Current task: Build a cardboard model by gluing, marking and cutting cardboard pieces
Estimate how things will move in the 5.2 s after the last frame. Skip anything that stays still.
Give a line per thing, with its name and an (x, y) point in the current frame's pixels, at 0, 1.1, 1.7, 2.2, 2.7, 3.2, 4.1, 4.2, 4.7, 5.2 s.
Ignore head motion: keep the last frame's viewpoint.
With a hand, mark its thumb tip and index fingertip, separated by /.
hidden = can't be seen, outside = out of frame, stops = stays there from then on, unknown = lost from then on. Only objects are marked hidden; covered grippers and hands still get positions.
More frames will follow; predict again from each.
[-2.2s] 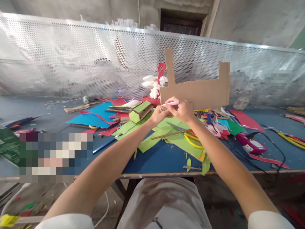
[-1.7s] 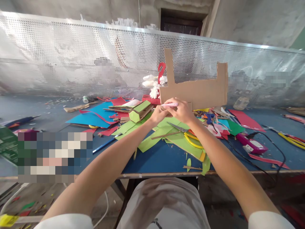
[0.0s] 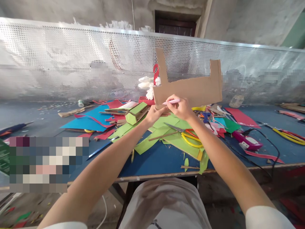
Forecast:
large notched cardboard sheet: (189, 90) (180, 82) (182, 80) (185, 86) (184, 86) (182, 83) (180, 80) (179, 80) (177, 80) (173, 79)
pink pen: (172, 102) (196, 89) (187, 93) (185, 94) (190, 94) (192, 93) (188, 95) (188, 95) (188, 95) (186, 102)
cardboard template strip: (164, 107) (167, 100) (167, 100) (168, 104) (168, 103) (168, 102) (166, 99) (166, 99) (165, 98) (163, 97)
left hand: (171, 107)/(170, 107) (164, 101)/(163, 101) (165, 101)/(163, 102) (167, 105)/(165, 104) (167, 104)/(165, 103) (165, 103)/(164, 103) (163, 100)/(161, 100) (163, 100)/(160, 100) (162, 99)/(159, 100) (160, 98)/(158, 98)
right hand: (166, 102)/(168, 105) (189, 89)/(185, 88) (180, 100)/(179, 95) (180, 94)/(178, 99) (184, 93)/(183, 98) (187, 92)/(186, 96) (184, 94)/(182, 95) (183, 94)/(182, 95) (183, 95)/(183, 96) (181, 101)/(182, 104)

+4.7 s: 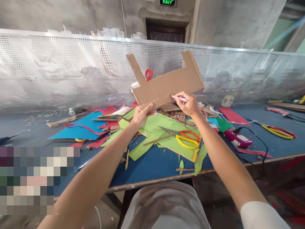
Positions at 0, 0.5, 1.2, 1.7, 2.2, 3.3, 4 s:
large notched cardboard sheet: (168, 84) (164, 83) (196, 79) (176, 92) (177, 93) (153, 83) (149, 82)
pink pen: (180, 98) (178, 104) (188, 99) (197, 95) (197, 96) hidden hidden
cardboard template strip: (158, 102) (156, 101) (165, 110) (161, 117) (157, 125) stops
left hand: (154, 103)/(152, 104) (153, 102)/(150, 102) (159, 108)/(154, 108) (156, 120)/(153, 117) (158, 121)/(163, 112) (154, 103)/(150, 101) (152, 104)/(149, 101)
right hand: (175, 98)/(175, 99) (173, 104)/(175, 106) (198, 85)/(199, 94) (188, 90)/(192, 95) (190, 88)/(195, 97) (175, 129)/(177, 126) (182, 142)/(180, 134)

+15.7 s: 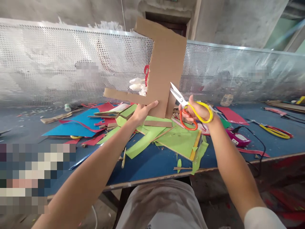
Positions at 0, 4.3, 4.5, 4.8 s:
large notched cardboard sheet: (165, 71) (150, 79) stops
scissors with yellow and orange handles: (189, 109) (171, 114) stops
left hand: (158, 101)/(154, 97) (147, 93)/(148, 97) stops
right hand: (185, 93)/(179, 111) (163, 108)/(169, 114) (163, 108)/(169, 113) (160, 110)/(168, 116)

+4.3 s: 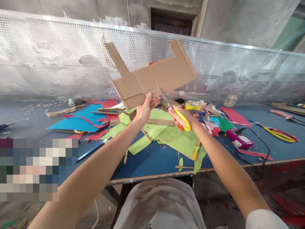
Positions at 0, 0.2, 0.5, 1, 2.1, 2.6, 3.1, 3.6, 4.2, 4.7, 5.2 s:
large notched cardboard sheet: (154, 77) (155, 77) (155, 77) (155, 78) (152, 77) (153, 77) (159, 79) (164, 82) (183, 82) (195, 86) (185, 83)
scissors with yellow and orange handles: (175, 113) (175, 113) (175, 114) (173, 114) (171, 115) (171, 116) (170, 116) (171, 128) (170, 132) stops
cut-out cardboard strip: hidden hidden hidden hidden hidden hidden hidden (142, 98) (156, 103) (156, 103) hidden
left hand: (151, 91)/(152, 95) (151, 90)/(152, 95) (152, 91)/(152, 95) (153, 92)/(153, 96) (138, 86)/(131, 84) (138, 87)/(132, 86) unknown
right hand: (167, 106)/(172, 112) (166, 106)/(173, 112) (163, 108)/(171, 115) (162, 107)/(170, 115) (163, 107)/(166, 116) (162, 107)/(165, 118) (161, 109)/(165, 119) (165, 131)/(171, 128) (182, 94)/(181, 100) (195, 92)/(195, 97) (194, 92)/(194, 98)

